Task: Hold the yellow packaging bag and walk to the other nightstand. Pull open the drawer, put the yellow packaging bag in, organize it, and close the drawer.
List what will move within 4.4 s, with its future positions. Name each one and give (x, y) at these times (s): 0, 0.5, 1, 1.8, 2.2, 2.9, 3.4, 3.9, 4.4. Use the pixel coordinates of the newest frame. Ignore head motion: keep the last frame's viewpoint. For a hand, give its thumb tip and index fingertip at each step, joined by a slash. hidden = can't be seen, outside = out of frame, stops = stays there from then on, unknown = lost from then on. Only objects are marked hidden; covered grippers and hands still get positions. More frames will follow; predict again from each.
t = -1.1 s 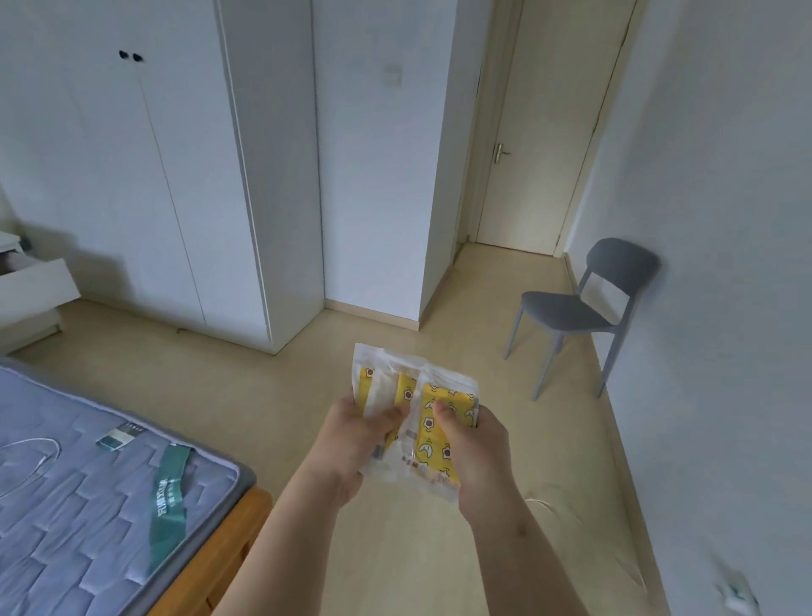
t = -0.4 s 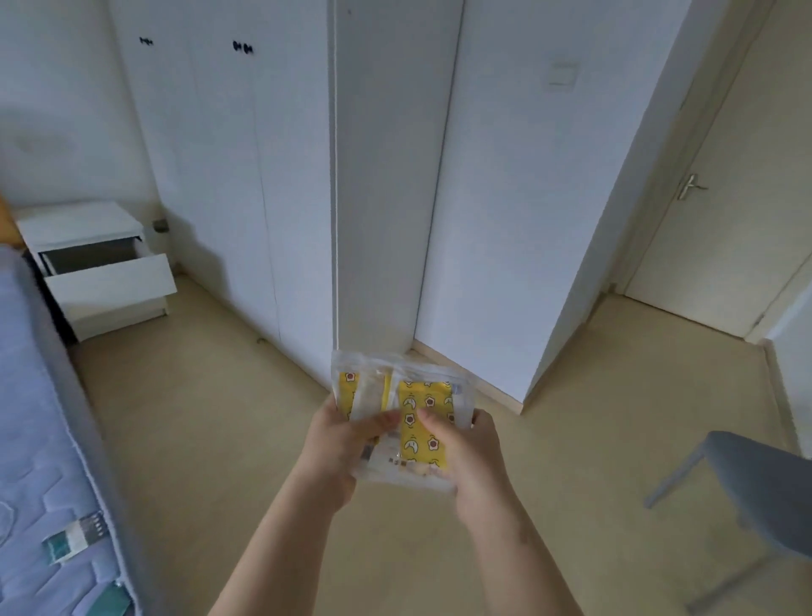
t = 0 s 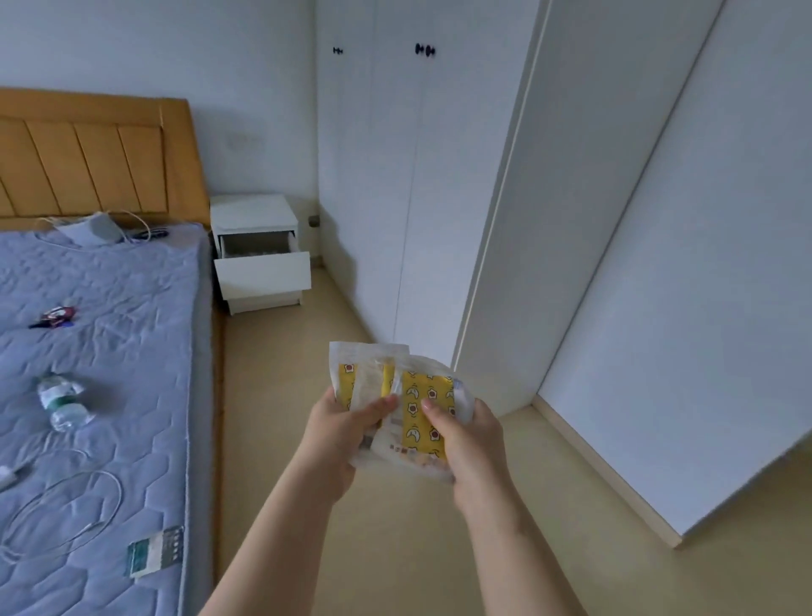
bunch of yellow packaging bags: (400, 406) (294, 190) (263, 144) (196, 120) (207, 130) (213, 194) (213, 209) (207, 198) (207, 198)
white nightstand drawer: (263, 271) (263, 271) (263, 271) (263, 271) (263, 271) (263, 271) (263, 271) (263, 271) (236, 270)
left hand: (399, 399)/(389, 385) (307, 232)/(300, 230) (264, 181)/(258, 180) (204, 170)/(202, 173) (207, 181)/(209, 184) (208, 221)/(201, 230) (207, 238)/(194, 237) (212, 241)/(210, 240) (217, 234)/(214, 237)
right hand: (421, 400)/(431, 398) (320, 233)/(326, 231) (274, 183)/(278, 184) (216, 172)/(217, 170) (224, 180)/(225, 182) (228, 222)/(234, 227) (236, 237)/(240, 234) (229, 244)/(234, 242) (223, 235)/(225, 239)

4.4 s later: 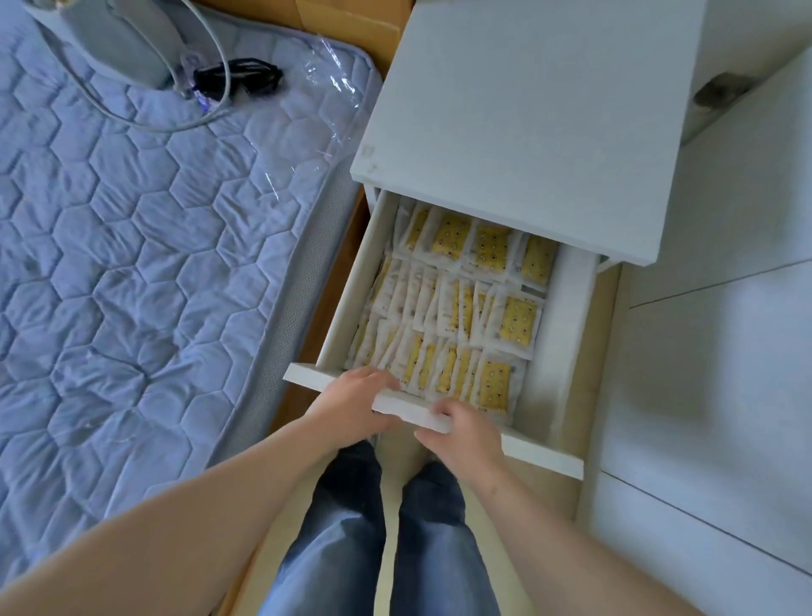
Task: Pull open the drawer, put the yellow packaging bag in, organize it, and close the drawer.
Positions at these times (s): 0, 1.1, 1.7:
white nightstand drawer: (429, 404) (452, 351) (478, 287)
left hand: (401, 414)/(403, 383) (412, 337)/(439, 282) (445, 261)/(474, 189)
right hand: (418, 423)/(428, 400) (479, 373)/(480, 328) (508, 308)/(530, 227)

